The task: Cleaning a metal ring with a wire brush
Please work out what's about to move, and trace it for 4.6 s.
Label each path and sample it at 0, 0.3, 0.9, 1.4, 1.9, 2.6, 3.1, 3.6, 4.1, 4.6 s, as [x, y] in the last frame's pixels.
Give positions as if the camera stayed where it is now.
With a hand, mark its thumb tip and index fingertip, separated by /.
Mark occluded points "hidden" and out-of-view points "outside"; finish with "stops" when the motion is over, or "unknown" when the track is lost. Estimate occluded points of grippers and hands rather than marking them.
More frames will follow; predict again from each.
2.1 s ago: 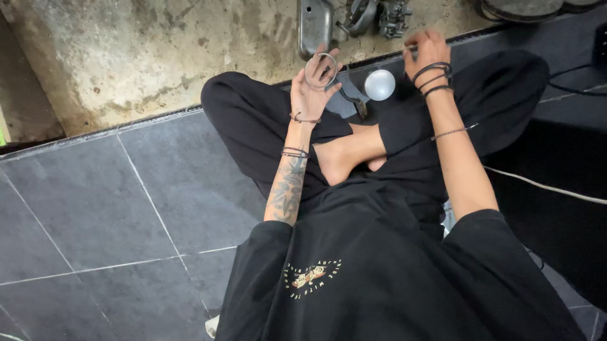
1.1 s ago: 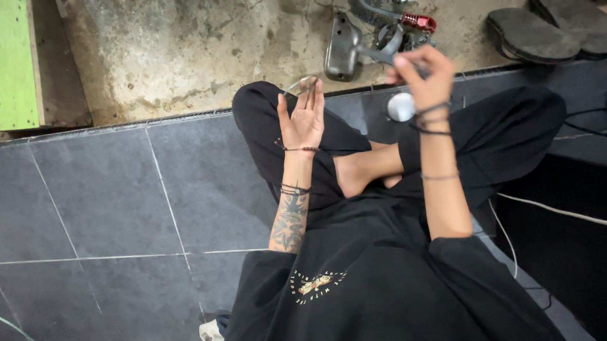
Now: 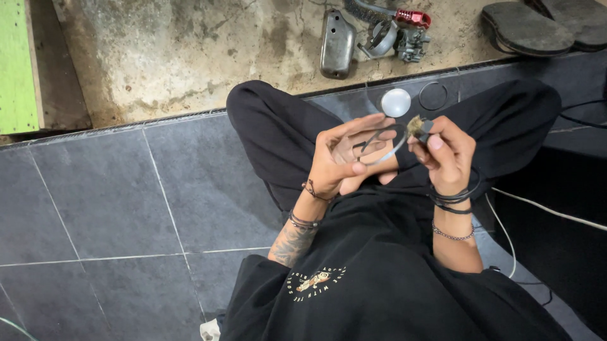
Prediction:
metal piston ring: [382, 145] [391, 170] [390, 161] [386, 160] [390, 161] [390, 164] [393, 169] [390, 194] [398, 167] [396, 166]
black-handled brass wire brush: [424, 131] [432, 144] [455, 152] [460, 154] [464, 157] [465, 161] [456, 167] [447, 172] [463, 165] [455, 173]
left hand: [366, 174]/[379, 116] [378, 206]/[390, 132] [386, 198]/[381, 134] [385, 194]/[374, 133] [385, 197]/[377, 131] [380, 198]/[381, 137] [376, 203]/[386, 139] [362, 224]/[390, 160] [387, 207]/[396, 119] [398, 207]/[400, 132]
right hand: [433, 137]/[418, 138] [441, 129]/[418, 142] [444, 172]/[445, 156] [426, 193]/[443, 164] [418, 200]/[439, 171] [417, 205]/[436, 178] [416, 217]/[432, 180] [413, 207]/[432, 179] [480, 176]/[450, 156] [438, 172]/[441, 150]

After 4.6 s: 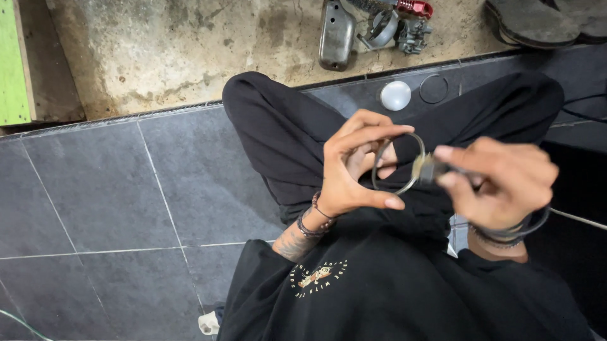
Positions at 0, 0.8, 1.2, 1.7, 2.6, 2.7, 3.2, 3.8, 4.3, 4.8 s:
metal piston ring: [398, 164] [416, 172] [424, 178] [407, 164] [406, 159] [406, 160] [409, 162] [406, 166] stops
black-handled brass wire brush: [460, 172] [491, 167] [497, 161] [493, 148] [485, 157] [481, 170] [486, 175] [483, 170] [483, 173] [484, 175]
left hand: [399, 207]/[403, 128] [395, 200]/[421, 144] [398, 207]/[434, 154] [389, 196]/[413, 138] [393, 190]/[407, 129] [394, 192]/[408, 128] [394, 193]/[413, 131] [380, 197]/[416, 138] [384, 200]/[413, 135] [384, 202]/[414, 137]
right hand: [441, 171]/[444, 147] [434, 167]/[436, 152] [453, 162]/[446, 152] [507, 157]/[488, 132] [427, 192]/[472, 147] [418, 212]/[458, 156] [395, 223]/[441, 182] [475, 212]/[429, 202] [458, 221]/[425, 210] [414, 208]/[443, 185]

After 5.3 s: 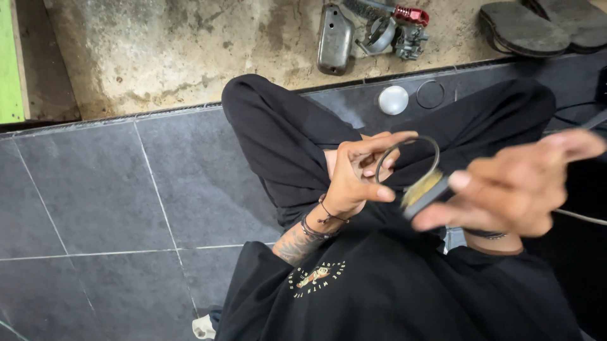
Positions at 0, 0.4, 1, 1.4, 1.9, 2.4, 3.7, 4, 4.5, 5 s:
metal piston ring: [408, 164] [407, 166] [393, 192] [396, 161] [397, 159] [385, 162] [385, 171] [390, 170] [388, 173] [389, 166]
black-handled brass wire brush: [484, 172] [496, 166] [532, 144] [481, 191] [483, 177] [472, 138] [478, 156] [489, 148] [480, 153] [479, 161]
left hand: [389, 199]/[412, 134] [389, 202]/[411, 134] [352, 211]/[422, 156] [350, 198]/[424, 144] [367, 193]/[418, 129] [356, 188]/[415, 139] [365, 206]/[411, 143] [368, 207]/[415, 141] [368, 210]/[414, 144] [380, 207]/[406, 133]
right hand: [413, 216]/[450, 179] [427, 214]/[458, 181] [587, 218]/[480, 128] [416, 166]/[418, 156] [433, 167]/[412, 159] [422, 199]/[441, 137] [399, 243]/[428, 178] [407, 216]/[448, 163] [404, 238]/[443, 168] [397, 241]/[434, 178]

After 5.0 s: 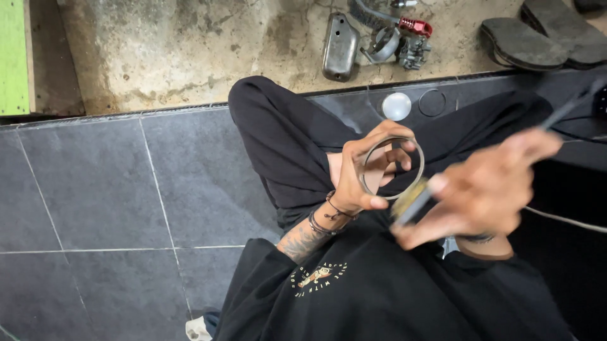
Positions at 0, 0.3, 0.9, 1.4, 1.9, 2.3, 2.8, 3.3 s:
metal piston ring: [393, 168] [393, 171] [383, 173] [389, 170] [406, 157] [403, 158] [404, 153] [410, 153]
black-handled brass wire brush: [479, 166] [481, 170] [493, 144] [471, 179] [492, 155] [502, 134] [491, 154] [488, 160]
left hand: [383, 206]/[410, 137] [382, 207]/[410, 139] [365, 209]/[405, 143] [355, 186]/[427, 138] [371, 175]/[432, 135] [369, 178]/[426, 133] [386, 183]/[413, 122] [391, 186]/[417, 126]
right hand: [398, 243]/[435, 181] [400, 239]/[436, 183] [417, 195]/[456, 147] [421, 150]/[409, 158] [441, 144]/[424, 147] [495, 195]/[484, 130] [409, 218]/[456, 164] [454, 208]/[477, 151]

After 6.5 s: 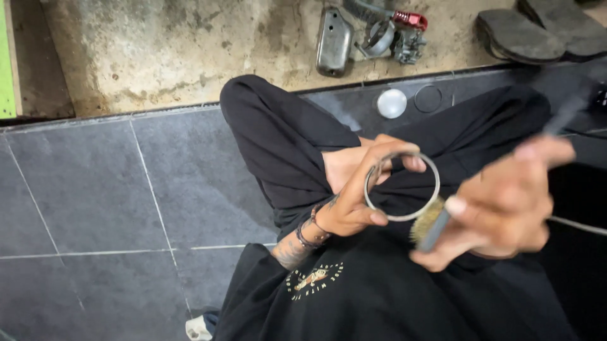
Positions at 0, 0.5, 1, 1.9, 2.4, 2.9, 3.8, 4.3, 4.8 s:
metal piston ring: [402, 186] [404, 171] [401, 180] [398, 158] [402, 159] [401, 168] [402, 175] [406, 182] [374, 149]
black-handled brass wire brush: [488, 185] [482, 201] [514, 129] [503, 149] [492, 147] [496, 137] [494, 166] [494, 127] [419, 163]
left hand: [380, 219]/[410, 146] [384, 208]/[409, 135] [372, 214]/[422, 148] [378, 178]/[419, 136] [373, 179]/[417, 135] [378, 199]/[409, 134] [376, 206]/[417, 141] [373, 213]/[424, 152] [359, 181]/[394, 116]
right hand: [458, 240]/[461, 179] [591, 179]/[560, 211] [487, 205]/[493, 113] [437, 154]/[416, 150] [444, 207]/[443, 142] [441, 210]/[455, 161] [433, 247]/[453, 179] [476, 169]/[470, 135] [427, 224]/[407, 142]

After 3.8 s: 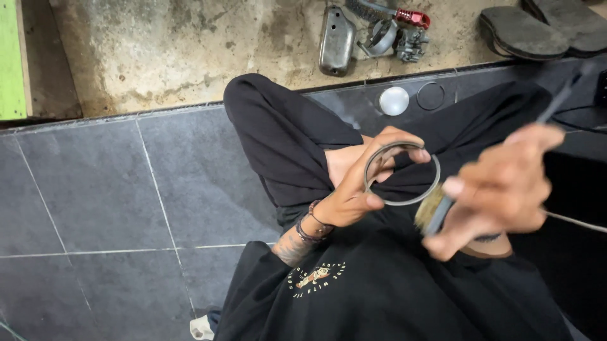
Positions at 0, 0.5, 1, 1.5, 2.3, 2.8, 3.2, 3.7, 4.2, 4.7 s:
metal piston ring: [402, 174] [406, 181] [375, 150] [378, 152] [364, 147] [362, 145] [360, 151] [355, 156] [357, 162] [357, 164]
black-handled brass wire brush: [493, 166] [494, 127] [420, 163] [408, 151] [409, 145] [412, 138] [412, 145] [413, 148] [404, 156] [409, 147]
left hand: [376, 205]/[418, 141] [374, 211]/[424, 152] [360, 180]/[394, 117] [385, 186]/[380, 134] [368, 166]/[374, 132] [362, 149]/[372, 138] [367, 179]/[366, 133] [364, 184]/[360, 135] [366, 187]/[360, 140] [363, 193]/[359, 139]
right hand: [433, 246]/[454, 179] [476, 168]/[470, 136] [428, 224]/[408, 143] [404, 150]/[411, 153] [391, 142]/[404, 150] [394, 137]/[401, 137] [388, 137]/[402, 142] [390, 140]/[403, 146] [380, 159]/[396, 155] [386, 149]/[399, 142]

